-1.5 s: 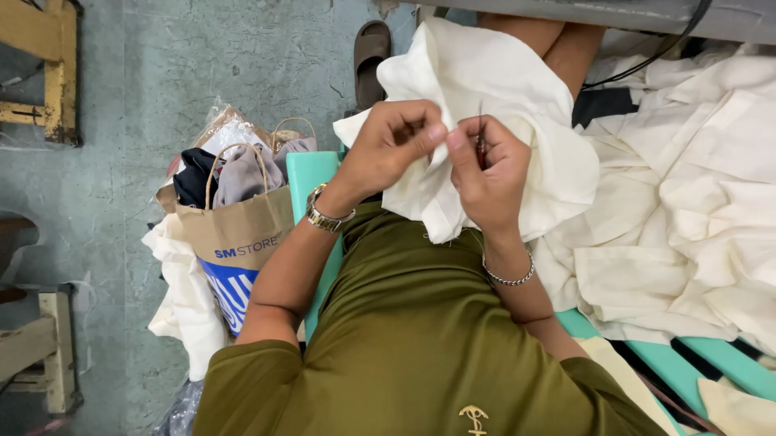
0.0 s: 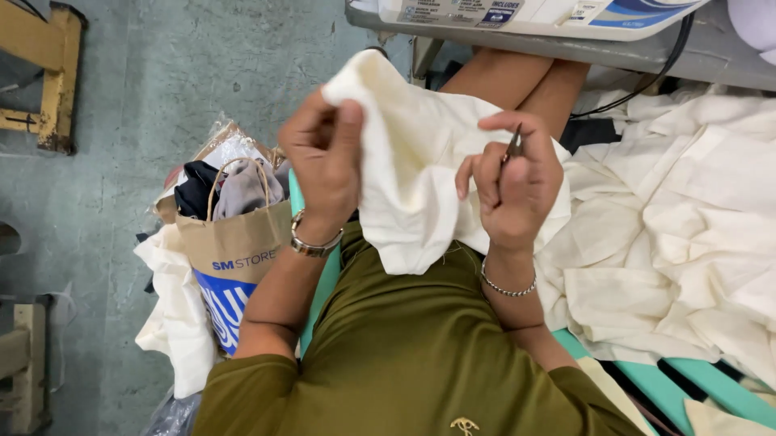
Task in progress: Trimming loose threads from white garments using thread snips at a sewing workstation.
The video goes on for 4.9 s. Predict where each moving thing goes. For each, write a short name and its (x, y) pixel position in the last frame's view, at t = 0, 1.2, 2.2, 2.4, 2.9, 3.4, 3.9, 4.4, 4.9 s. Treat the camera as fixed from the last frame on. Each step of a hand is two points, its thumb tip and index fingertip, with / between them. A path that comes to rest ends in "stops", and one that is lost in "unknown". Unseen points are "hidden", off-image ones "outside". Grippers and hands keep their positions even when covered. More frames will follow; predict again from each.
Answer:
white garment with small logo: (430, 163) (478, 158) stops
red-handled thread snips: (513, 148) (449, 173) (454, 174) (455, 173) (455, 158) (455, 173) (456, 154) (460, 166) (459, 155)
left hand: (352, 108)/(357, 94) (433, 133)/(432, 144) (435, 144)/(439, 135) (437, 138)/(441, 135) (442, 142)/(445, 141) (437, 136)/(441, 135) (445, 138)/(448, 133) stops
right hand: (521, 163)/(485, 129) (462, 156)/(415, 168) (465, 154)/(425, 174) (464, 154)/(427, 175) (465, 156)/(440, 189) (467, 153)/(431, 181) (468, 151)/(443, 183) (472, 147)/(436, 175) (473, 147)/(446, 183)

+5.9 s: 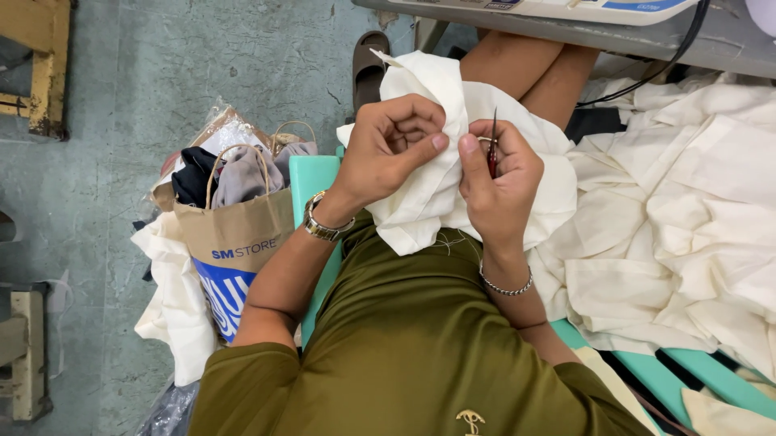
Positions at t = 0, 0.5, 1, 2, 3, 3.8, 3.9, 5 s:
red-handled thread snips: (493, 148) (492, 147) (463, 200) (459, 174) (457, 169) (460, 154) stops
left hand: (444, 136)/(449, 126) (455, 147)/(453, 151) (432, 124)/(433, 136) (442, 132)/(436, 139) (437, 129)/(440, 136) (448, 133)/(453, 129) stops
right hand: (471, 138)/(466, 135) (465, 151)/(462, 152) (426, 190)/(432, 193) (474, 161)/(427, 174) (467, 154)/(425, 164) (474, 149)/(441, 173) (474, 149)/(443, 176) (476, 148)/(448, 178)

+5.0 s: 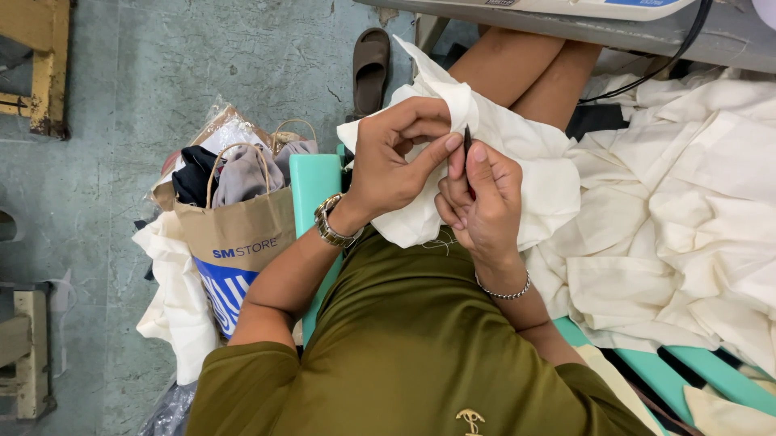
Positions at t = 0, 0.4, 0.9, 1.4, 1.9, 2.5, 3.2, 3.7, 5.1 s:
white garment with small logo: (485, 145) (488, 143) (487, 142) (487, 142) (485, 142) (466, 153) (458, 157) (476, 140) (461, 153)
red-handled thread snips: (468, 150) (468, 159) (464, 146) (465, 160) (461, 155) (503, 144) (479, 166) (470, 166) (485, 163)
left hand: (453, 132)/(456, 123) (453, 126)/(455, 118) (454, 130)/(458, 119) (449, 122)/(450, 127) (455, 127)/(453, 134) (454, 129)/(449, 135) (404, 88)/(406, 118) (436, 111)/(416, 126) (379, 72)/(350, 25)
right hand: (478, 146)/(450, 176) (481, 142)/(445, 166) (477, 142)/(449, 173) (477, 144)/(445, 170) (473, 145)/(439, 166) (514, 143)/(475, 155) (456, 159)/(463, 174) (453, 158)/(447, 162) (464, 155)/(463, 165)

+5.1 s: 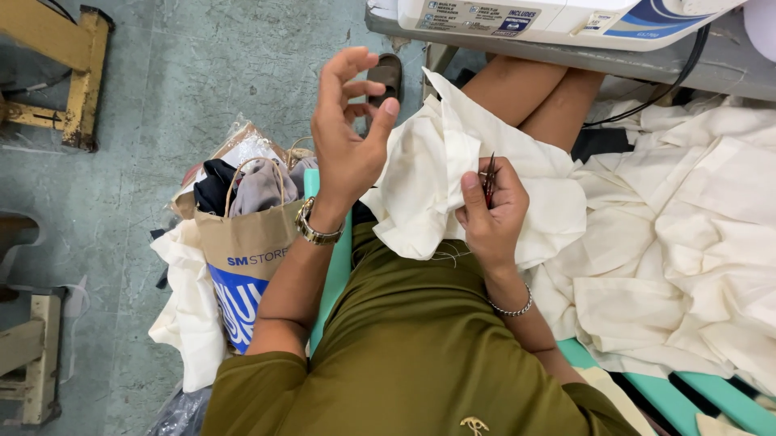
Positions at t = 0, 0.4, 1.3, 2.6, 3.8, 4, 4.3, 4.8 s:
white garment with small logo: (467, 172) (485, 168) (461, 191) (482, 185) (482, 181) stops
red-handled thread snips: (490, 182) (463, 197) (478, 166) (574, 188) (495, 182) (493, 185) (498, 182) (494, 164)
left hand: (392, 97)/(367, 56) (448, 136)/(444, 134) (444, 147)/(458, 151) (493, 142)/(495, 136) (490, 151)/(501, 141) (484, 152)/(500, 142) (487, 152)/(500, 145) (482, 142)/(491, 145)
right hand: (469, 174)/(469, 183) (446, 185)/(448, 183) (463, 170)/(468, 167) (613, 191)/(573, 136) (509, 166)/(470, 175) (505, 167)/(469, 179) (511, 166)/(471, 184) (506, 164)/(477, 196)

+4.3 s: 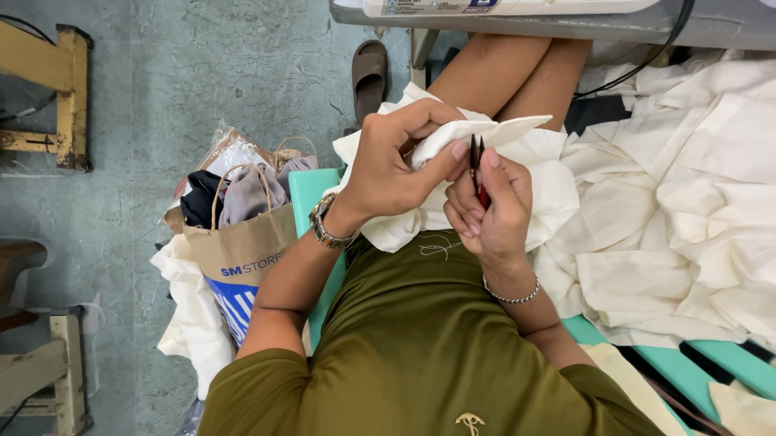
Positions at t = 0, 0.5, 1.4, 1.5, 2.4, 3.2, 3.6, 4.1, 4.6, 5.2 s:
red-handled thread snips: (478, 170) (472, 151) (468, 149) (469, 151) (470, 146) (468, 148) (467, 158) (465, 149) (462, 150) (465, 168)
left hand: (460, 141)/(472, 133) (455, 131)/(464, 133) (450, 130)/(456, 135) (453, 128)/(460, 133) (455, 133)/(464, 137) (458, 126)/(469, 131) (456, 128)/(467, 133) (452, 128)/(462, 134) (452, 130)/(463, 128) (452, 129)/(463, 126)
right hand: (491, 152)/(451, 174) (484, 150)/(459, 186) (480, 146)/(451, 179) (481, 145)/(450, 176) (481, 144)/(456, 179) (480, 145)/(454, 178) stops

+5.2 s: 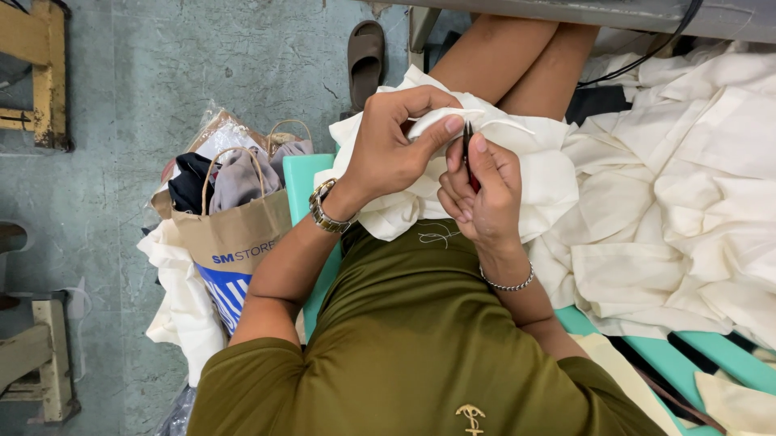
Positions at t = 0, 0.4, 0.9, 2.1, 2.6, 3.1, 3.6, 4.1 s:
white garment with small logo: (455, 151) (455, 152) (448, 163) (424, 154) (603, 101) hidden hidden hidden
red-handled thread snips: (469, 156) (467, 140) (504, 143) (474, 145) outside outside outside outside
left hand: (459, 114)/(471, 112) (460, 116)/(468, 121) (456, 112)/(463, 112) (380, 78)/(371, 66) (384, 114)/(378, 113) (374, 100)/(352, 109) (509, 191)/(511, 193) (491, 229)/(484, 227)
right hand: (482, 136)/(450, 169) (479, 135)/(452, 169) (509, 152)/(486, 124) (452, 150)/(462, 144) outside unknown

